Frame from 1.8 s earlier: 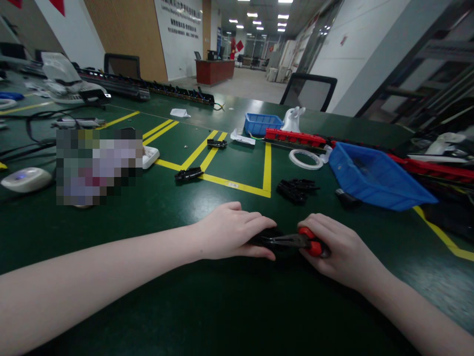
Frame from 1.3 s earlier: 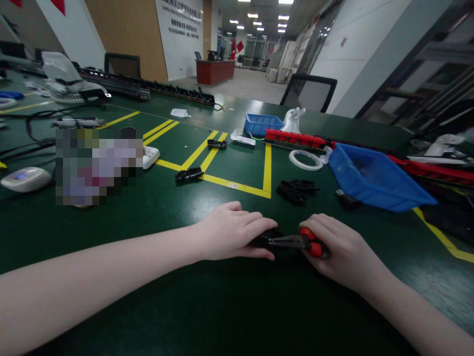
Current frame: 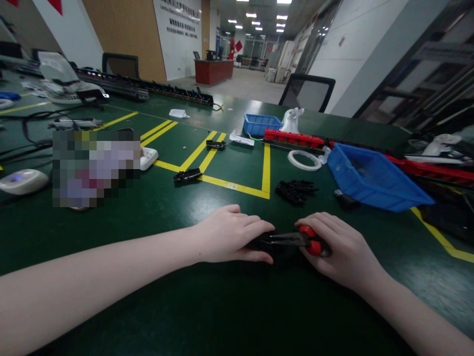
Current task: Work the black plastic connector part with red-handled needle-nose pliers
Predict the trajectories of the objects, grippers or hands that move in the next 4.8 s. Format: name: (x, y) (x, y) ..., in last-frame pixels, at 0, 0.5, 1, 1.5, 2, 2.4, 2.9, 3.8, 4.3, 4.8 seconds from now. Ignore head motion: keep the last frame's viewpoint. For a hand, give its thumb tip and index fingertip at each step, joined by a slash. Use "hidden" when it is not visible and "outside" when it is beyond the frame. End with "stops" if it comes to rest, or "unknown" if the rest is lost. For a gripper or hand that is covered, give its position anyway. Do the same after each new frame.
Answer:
red-handled needle-nose pliers: (304, 240) (309, 229) (313, 234) (318, 254) (308, 252) (315, 252) (315, 256) (311, 255) (308, 260) (310, 263)
black plastic connector part: (262, 242) (265, 256) (262, 254) (257, 251) (257, 251) (254, 249) (254, 248) (253, 247) (253, 252) (255, 255)
left hand: (272, 264)/(272, 230) (270, 270)/(276, 238) (269, 268)/(269, 238) (268, 264)/(263, 237) (265, 265)/(259, 238) (268, 280)/(266, 233) (264, 245)/(263, 253) (255, 262)/(259, 238) (259, 268)/(260, 244) (259, 272)/(261, 246)
right hand: (303, 239)/(297, 228) (300, 234)/(305, 211) (306, 238)/(305, 215) (324, 260)/(303, 226) (317, 250)/(304, 230) (309, 253)/(302, 232) (303, 258)/(299, 239) (299, 259)/(306, 252) (298, 262)/(304, 254) (300, 265)/(306, 257)

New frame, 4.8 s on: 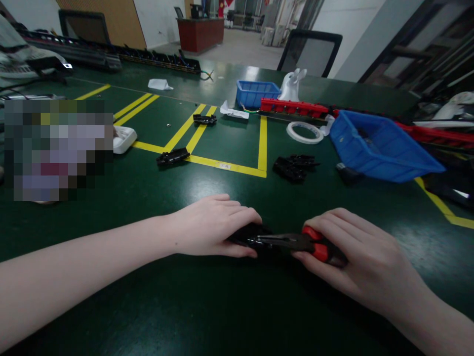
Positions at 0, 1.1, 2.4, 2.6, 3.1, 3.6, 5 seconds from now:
red-handled needle-nose pliers: (311, 244) (308, 240) (306, 238) stops
right hand: (300, 247)/(306, 237) (297, 245)/(302, 231) (306, 242)/(304, 231) (314, 235)/(301, 230) stops

